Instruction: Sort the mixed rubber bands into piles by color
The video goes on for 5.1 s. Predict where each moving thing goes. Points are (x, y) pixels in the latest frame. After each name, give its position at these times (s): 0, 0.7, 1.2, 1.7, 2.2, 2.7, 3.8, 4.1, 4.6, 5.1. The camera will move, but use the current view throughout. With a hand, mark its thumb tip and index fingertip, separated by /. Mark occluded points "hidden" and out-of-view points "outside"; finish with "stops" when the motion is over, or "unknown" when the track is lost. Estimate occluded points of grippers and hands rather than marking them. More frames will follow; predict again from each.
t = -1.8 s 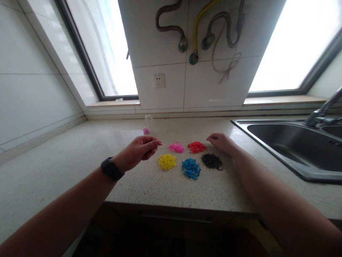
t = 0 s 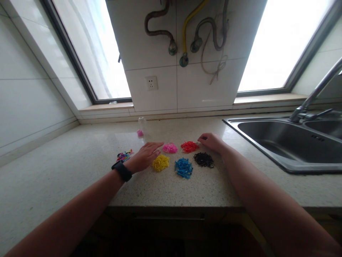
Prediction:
black rubber band: hidden hidden hidden hidden hidden hidden (155, 155) (186, 148) (203, 143) (207, 143)
left hand: (160, 151)/(165, 144) (123, 137)/(128, 138) (116, 148)/(117, 145) stops
right hand: (199, 140)/(198, 141) (199, 140)/(199, 141) (199, 141)/(198, 142) (199, 141)/(198, 143) (177, 137)/(175, 137) (135, 161)/(136, 160) (158, 156)/(158, 156) (188, 149)/(188, 150) (207, 146)/(208, 146) (210, 144)/(212, 146)

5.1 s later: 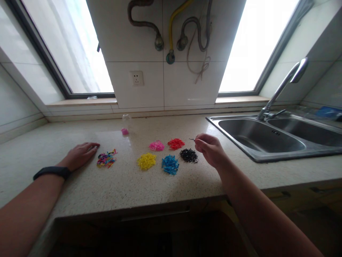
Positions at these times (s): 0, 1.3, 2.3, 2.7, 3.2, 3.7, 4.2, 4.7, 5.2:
black rubber band: hidden hidden hidden hidden hidden hidden (100, 154) (113, 148) (143, 148)
right hand: (195, 140)/(197, 142) (198, 142)/(198, 145) (198, 129)/(198, 131) (197, 130)/(197, 131) stops

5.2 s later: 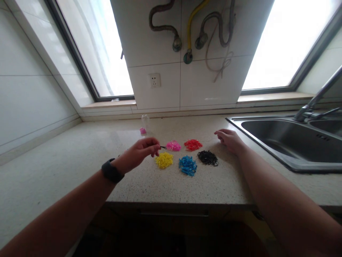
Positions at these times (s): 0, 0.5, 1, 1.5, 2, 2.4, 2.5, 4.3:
black rubber band: (163, 147) (183, 159) (213, 158) hidden hidden hidden hidden hidden
left hand: (160, 147)/(160, 149) (180, 160)/(179, 164) (209, 161)/(206, 160) (206, 165)/(203, 164) (192, 210)/(196, 199) (183, 212)/(199, 201) (183, 210)/(199, 202) (185, 210)/(196, 200)

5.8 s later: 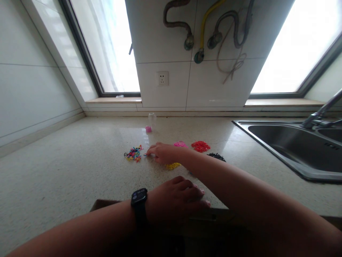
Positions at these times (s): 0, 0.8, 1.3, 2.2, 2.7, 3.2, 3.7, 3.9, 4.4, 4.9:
red rubber band: hidden hidden hidden (202, 134) (210, 140) (207, 143) hidden hidden hidden hidden
left hand: (197, 213)/(208, 205) (197, 214)/(209, 205) (196, 213)/(209, 205) (195, 214)/(210, 206) (194, 214)/(212, 206) (191, 213)/(212, 206) (192, 213)/(212, 206) (191, 213)/(212, 206) (181, 180)/(189, 177) (148, 152)/(145, 151)
right hand: (155, 158)/(146, 156) (157, 155)/(145, 153) (161, 151)/(149, 151) (204, 138)/(202, 135) (213, 139)/(210, 137) (209, 144)/(207, 144) (209, 145)/(206, 144) (212, 143)/(210, 142) (216, 140)/(215, 140) (216, 139)/(215, 141)

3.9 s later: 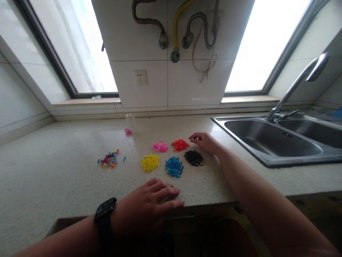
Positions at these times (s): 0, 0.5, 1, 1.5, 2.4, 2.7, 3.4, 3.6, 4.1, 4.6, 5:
blue rubber band: (125, 158) (125, 158) (125, 158) (124, 157) (151, 161) (162, 169) hidden hidden hidden hidden hidden
left hand: (166, 214)/(185, 204) (154, 182)/(163, 178) (124, 156)/(121, 155) (123, 159)/(121, 160) (148, 162)/(147, 164) (158, 168)/(157, 172) (162, 171)/(162, 172) (163, 171)/(162, 171) (166, 174)/(164, 174) (165, 175)/(165, 174) (159, 188)/(161, 188)

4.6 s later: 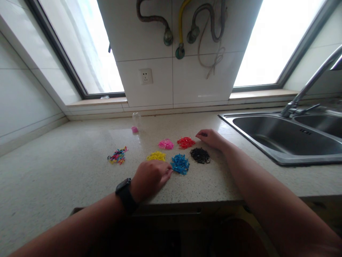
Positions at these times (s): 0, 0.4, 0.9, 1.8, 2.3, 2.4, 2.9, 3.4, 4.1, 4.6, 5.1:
yellow rubber band: hidden hidden hidden hidden hidden hidden hidden hidden (132, 151) (180, 129) (185, 125)
left hand: (171, 172)/(171, 171) (166, 184)/(167, 184) (162, 184)/(166, 186) (118, 144)/(121, 143) (110, 143)/(113, 143) stops
right hand: (196, 136)/(196, 138) (198, 135)/(198, 137) (198, 136)/(198, 138) (198, 136)/(199, 138) (174, 137)/(173, 138) (160, 142)/(160, 144) (123, 162)/(126, 160) (124, 160)/(127, 158) (136, 153)/(135, 153) (180, 130)/(181, 130) (188, 127)/(188, 130)

